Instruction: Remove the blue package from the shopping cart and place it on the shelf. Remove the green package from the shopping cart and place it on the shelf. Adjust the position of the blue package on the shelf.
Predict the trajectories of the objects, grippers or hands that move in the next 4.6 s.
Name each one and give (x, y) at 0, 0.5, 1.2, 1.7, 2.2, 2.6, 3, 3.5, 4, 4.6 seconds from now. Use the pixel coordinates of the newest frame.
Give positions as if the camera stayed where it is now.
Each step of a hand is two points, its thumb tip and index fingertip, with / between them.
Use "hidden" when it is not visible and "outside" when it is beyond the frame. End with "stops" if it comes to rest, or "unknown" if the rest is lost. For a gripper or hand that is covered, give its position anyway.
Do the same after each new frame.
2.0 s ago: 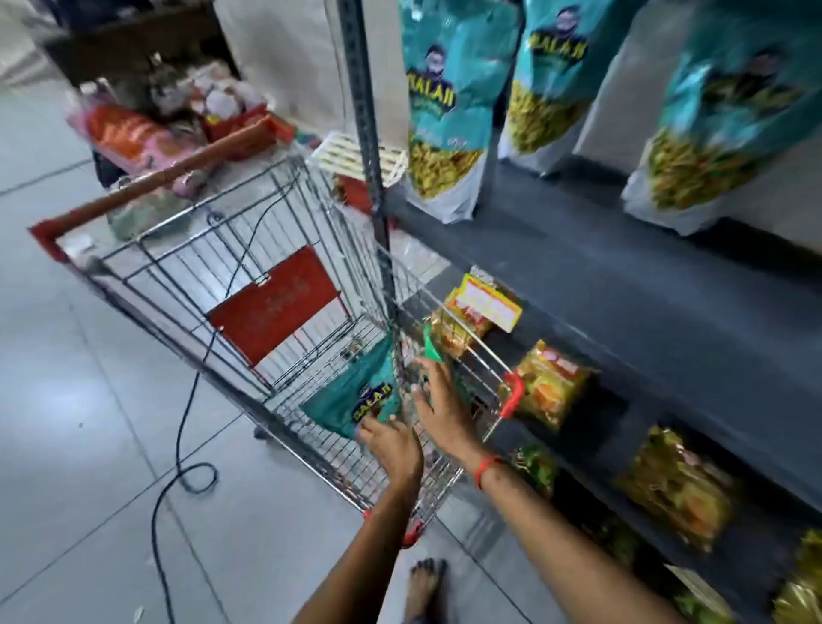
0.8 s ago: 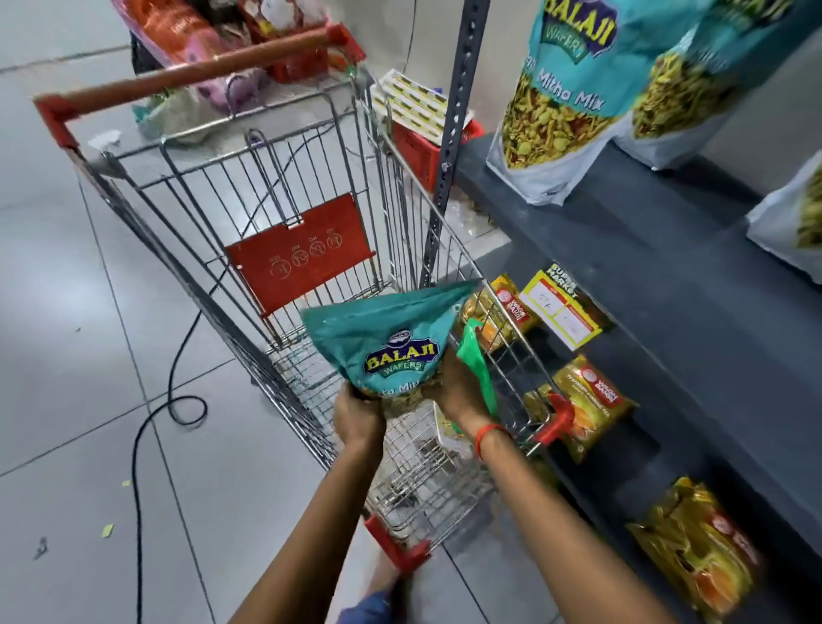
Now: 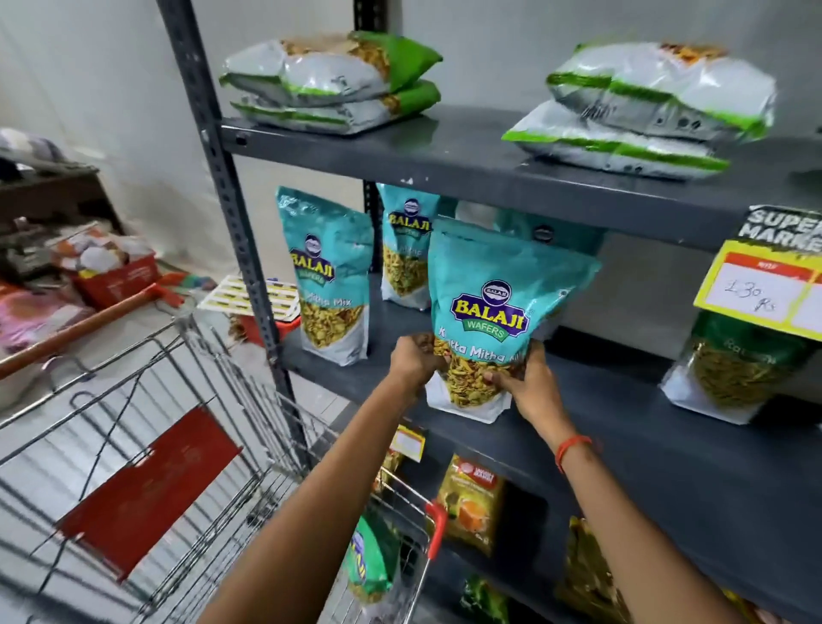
teal Balaji Khatta Mitha Mix pouch: (488, 319) (504, 298) (502, 306) stops
green Balaji Ratlami Sev pouch: (369, 556) (369, 556) (363, 540) (375, 530) (396, 439) (598, 403) (780, 409) (771, 392) (784, 427) (819, 445)
left hand: (443, 370)/(439, 353) (464, 350)/(451, 329) (321, 570)/(312, 518) (338, 568)/(347, 527) (354, 497)/(344, 460) (547, 474)/(528, 433) (747, 468)/(698, 430) (751, 497)/(691, 419) (740, 531)/(696, 464) (705, 429)/(668, 366)
right hand: (481, 373)/(513, 346) (497, 352)/(543, 334) (337, 603)/(339, 604) (354, 582)/(350, 582) (386, 508)/(401, 493) (596, 480)/(606, 452) (788, 479)/(803, 451) (775, 497)/(786, 441) (791, 543)/(802, 486) (755, 435)/(780, 403)

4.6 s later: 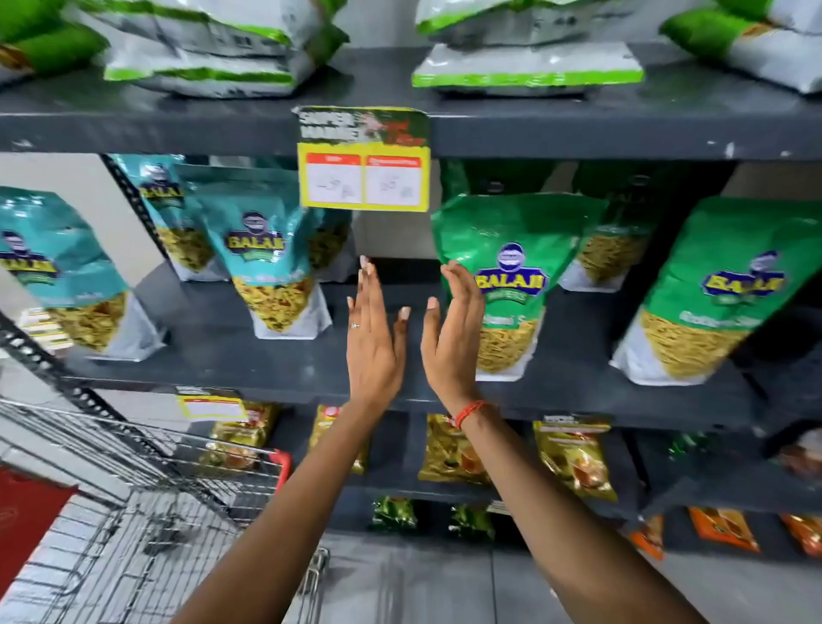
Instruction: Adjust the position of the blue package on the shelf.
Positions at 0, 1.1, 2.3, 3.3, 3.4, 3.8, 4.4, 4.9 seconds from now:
teal Balaji Khatta Mitha Mix pouch: (263, 252) (267, 271) (249, 269) (244, 266) (244, 266) (244, 266) (268, 272) (252, 273)
teal Balaji Khatta Mitha Mix pouch: (67, 277) (67, 277) (67, 277) (82, 272) (83, 272) (76, 286) stops
left hand: (405, 305)/(368, 264) (254, 342)/(246, 323) (234, 320)/(198, 295) (105, 340)/(76, 330) (105, 341)/(74, 331) (203, 341)/(160, 308) (258, 350)/(247, 326) (258, 329)/(214, 298)
right hand: (437, 298)/(447, 268) (272, 333)/(289, 305) (239, 306)/(295, 268) (131, 351)/(153, 319) (131, 351)/(151, 320) (186, 332)/(222, 303) (276, 352)/(310, 317) (292, 328)/(330, 297)

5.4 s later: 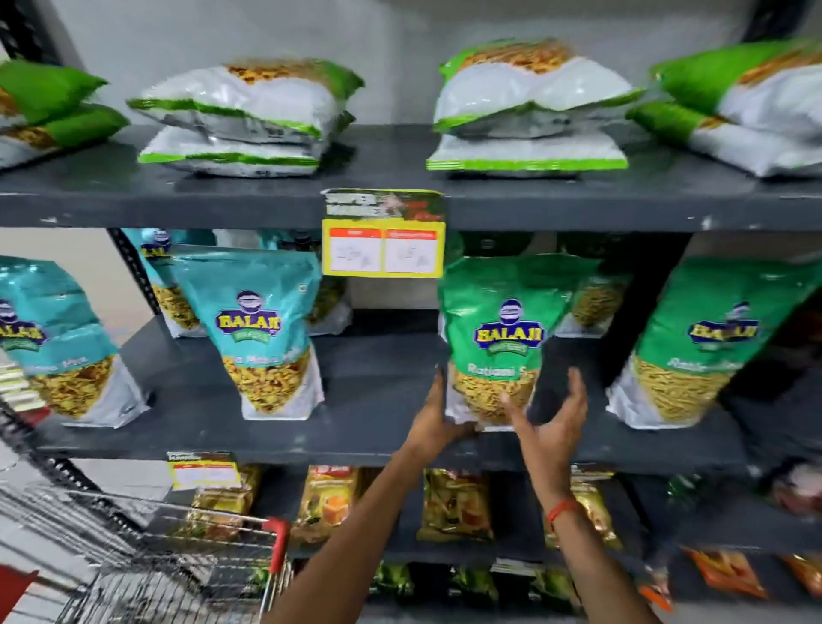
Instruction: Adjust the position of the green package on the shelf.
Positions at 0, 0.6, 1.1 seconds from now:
left hand: (477, 426)/(441, 370) (498, 385)/(446, 342) (644, 407)/(607, 356)
right hand: (504, 391)/(562, 368) (537, 384)/(559, 362) (648, 394)/(724, 386)

